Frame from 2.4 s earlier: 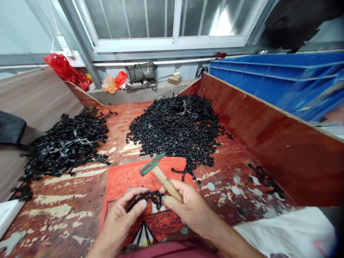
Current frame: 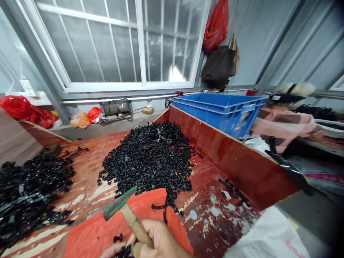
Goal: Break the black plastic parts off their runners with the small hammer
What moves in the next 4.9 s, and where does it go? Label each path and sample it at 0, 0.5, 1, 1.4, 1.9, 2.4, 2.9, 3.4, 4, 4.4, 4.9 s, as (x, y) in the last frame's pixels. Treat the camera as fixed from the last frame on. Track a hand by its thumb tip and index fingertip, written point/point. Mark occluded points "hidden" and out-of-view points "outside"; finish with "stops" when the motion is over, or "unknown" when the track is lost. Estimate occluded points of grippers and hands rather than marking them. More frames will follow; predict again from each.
small hammer with green head and wooden handle: (135, 224) (170, 157) (175, 152) (196, 162) (208, 177) stops
handful of small black plastic parts: hidden hidden hidden hidden (149, 178) (118, 221) (111, 231) (118, 223) (123, 220) (113, 239) (116, 231)
right hand: (130, 255)/(126, 249) (168, 165)/(169, 164) (174, 156)/(176, 153) (194, 166)/(194, 161) (151, 180)/(152, 170) (128, 217)/(122, 222) (140, 225)/(132, 232) outside outside (79, 232)/(88, 227) (90, 244)/(92, 247)

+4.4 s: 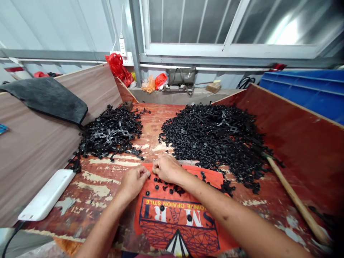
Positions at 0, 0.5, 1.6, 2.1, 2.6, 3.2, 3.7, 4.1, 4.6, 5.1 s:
handful of small black plastic parts: (172, 186) (177, 182) (172, 184) (175, 183) (179, 180) (174, 182) (179, 183) (178, 184) (182, 185) (173, 183)
left hand: (148, 172)/(147, 178) (152, 177)/(154, 179) (158, 174)/(159, 177) (164, 173)/(163, 177) (171, 174)/(172, 172) (167, 165)/(172, 167) (170, 172)/(172, 174) (174, 167)/(175, 171) (176, 165)/(182, 167) (172, 159)/(175, 162)
right hand: (151, 168)/(155, 168) (159, 179)/(160, 182) (167, 167)/(166, 168) (176, 171)/(174, 175) (188, 184)/(190, 189) (183, 173)/(183, 177) (189, 171)/(190, 177) (183, 170)/(183, 173) (190, 164)/(190, 170) (174, 188)/(174, 190)

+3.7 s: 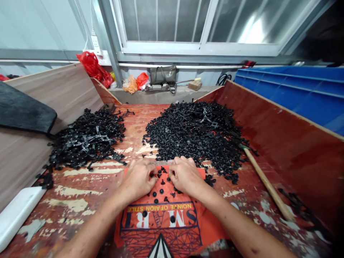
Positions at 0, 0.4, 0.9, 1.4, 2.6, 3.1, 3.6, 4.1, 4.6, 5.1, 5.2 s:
handful of small black plastic parts: (162, 185) (161, 186) (166, 186) (156, 187) (150, 188) (152, 187) (160, 186) (165, 189) (162, 184) stops
left hand: (153, 175)/(155, 177) (156, 169)/(158, 173) (159, 167)/(165, 168) (154, 161)/(157, 164) (137, 202)/(137, 207) unknown
right hand: (171, 172)/(173, 177) (166, 171)/(166, 174) (173, 164)/(174, 170) (156, 192)/(156, 194) (156, 177)/(158, 182) (164, 174)/(161, 176) (168, 170)/(172, 174) (159, 169)/(159, 171) (174, 200)/(177, 205) (173, 218)/(171, 220) (177, 208)/(172, 210)

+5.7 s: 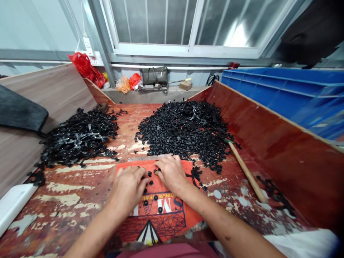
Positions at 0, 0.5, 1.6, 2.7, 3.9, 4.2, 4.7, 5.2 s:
handful of small black plastic parts: (152, 179) (164, 175) (164, 172) (156, 179) (153, 182) (156, 179) (155, 173) (171, 174)
left hand: (146, 180)/(147, 181) (157, 172)/(154, 175) (163, 181)/(163, 186) (153, 165)/(154, 168) (148, 175)/(148, 180) (145, 179)/(145, 183) (172, 187)/(171, 194) (172, 173)/(171, 176)
right hand: (157, 172)/(158, 171) (179, 169)/(177, 171) (175, 188)/(176, 192) (164, 163)/(164, 166) (159, 167)/(160, 172) (179, 171)/(175, 173) (186, 196)/(184, 200) (189, 177)/(187, 177)

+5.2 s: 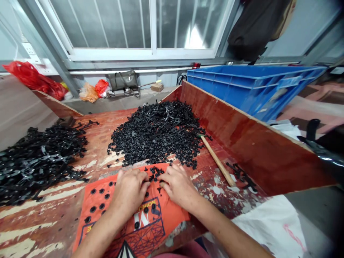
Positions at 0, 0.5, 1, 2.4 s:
bare black plastic runner: (168, 175) (168, 175) hidden (173, 168)
handful of small black plastic parts: (146, 183) (145, 182) (147, 177) (135, 186)
left hand: (147, 181)/(147, 184) (148, 182)/(148, 186) (150, 187)/(150, 189) (153, 205)/(152, 213)
right hand: (164, 181)/(163, 181) (205, 158)/(201, 159) (165, 173)/(168, 177) (174, 154)/(174, 157)

